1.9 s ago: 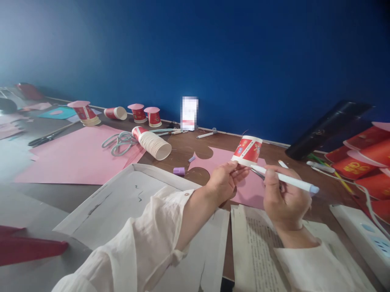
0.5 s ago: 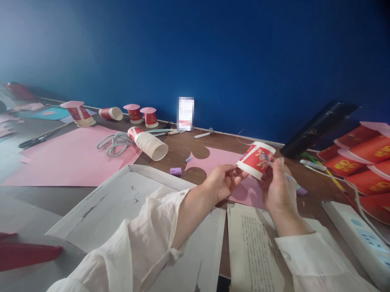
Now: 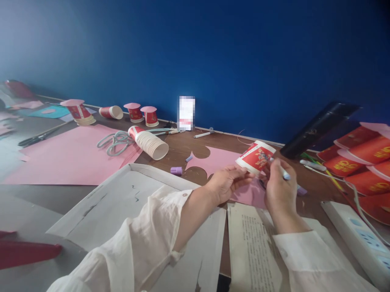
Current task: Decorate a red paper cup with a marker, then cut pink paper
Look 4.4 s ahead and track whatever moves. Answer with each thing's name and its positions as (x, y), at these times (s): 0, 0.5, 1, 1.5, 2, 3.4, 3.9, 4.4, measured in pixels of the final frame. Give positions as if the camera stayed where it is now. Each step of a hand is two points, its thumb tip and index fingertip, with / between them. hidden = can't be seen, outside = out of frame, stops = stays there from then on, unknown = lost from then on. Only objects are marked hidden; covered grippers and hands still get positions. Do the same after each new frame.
red patterned paper cup: (256, 158) (240, 150) (240, 151) (240, 151) (243, 150) (265, 169) (263, 170) (246, 159)
white marker with pale blue end: (281, 169) (271, 174) (271, 174) (280, 174) (287, 176) (257, 154) (253, 152) (275, 164)
left hand: (245, 169)/(249, 168) (237, 162)/(241, 163) (237, 163)/(241, 163) (236, 162)/(241, 162) (237, 162)/(241, 162) (286, 205)/(273, 187) (266, 173)/(274, 173) (243, 165)/(249, 162)
right hand: (278, 158)/(273, 157) (259, 171)/(252, 165) (260, 170)/(252, 165) (268, 169)/(262, 162) (276, 168)/(276, 157) (294, 157)/(256, 156) (297, 160)/(262, 151) (288, 158)/(268, 153)

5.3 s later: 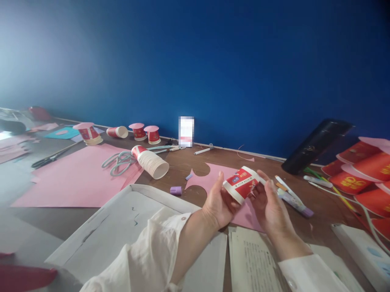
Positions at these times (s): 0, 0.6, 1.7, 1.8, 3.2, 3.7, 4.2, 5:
red patterned paper cup: (241, 184) (240, 175) (258, 187) (258, 186) (244, 183) (240, 181) stops
white marker with pale blue end: (266, 182) (269, 181) (289, 192) (288, 191) (266, 192) (282, 195) (273, 202) (272, 202)
left hand: (221, 169)/(239, 180) (235, 177)/(244, 177) (264, 210)/(265, 212) (263, 205)/(263, 212) (260, 197)/(252, 191) (239, 179)/(241, 177) (234, 188)/(235, 179) (239, 188)/(236, 178)
right hand: (267, 180)/(260, 171) (270, 179)/(267, 171) (275, 179)/(266, 171) (277, 178)/(266, 172) (250, 182)/(249, 175) (272, 191)/(275, 175) (260, 197)/(258, 184) (260, 195)/(255, 188)

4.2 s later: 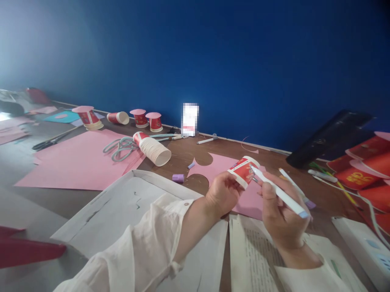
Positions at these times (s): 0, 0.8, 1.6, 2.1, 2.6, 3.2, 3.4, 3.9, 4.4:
red patterned paper cup: (244, 171) (243, 168) (261, 170) (253, 169) (240, 169) stops
left hand: (238, 177)/(239, 169) (242, 178)/(240, 168) (245, 174)/(246, 177) (258, 180)/(257, 183) (243, 174)/(244, 175) (244, 174)/(248, 176) (243, 174)/(249, 176) stops

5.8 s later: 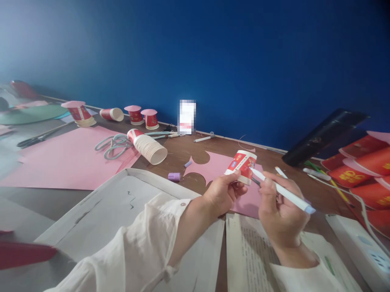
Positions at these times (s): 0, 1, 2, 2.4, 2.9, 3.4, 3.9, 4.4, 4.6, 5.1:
white marker with pale blue end: (282, 191) (280, 191) (281, 192) (275, 189) (277, 190) (273, 189) (273, 189) (280, 189) (278, 189) (275, 189)
right hand: (265, 182)/(263, 174) (264, 182)/(261, 174) (264, 181)/(261, 174) (261, 181)/(257, 175) (263, 181)/(259, 175) (259, 181)/(254, 175) (259, 181)/(255, 175) (265, 181)/(261, 174) (263, 181)/(260, 174) (261, 179)/(257, 173)

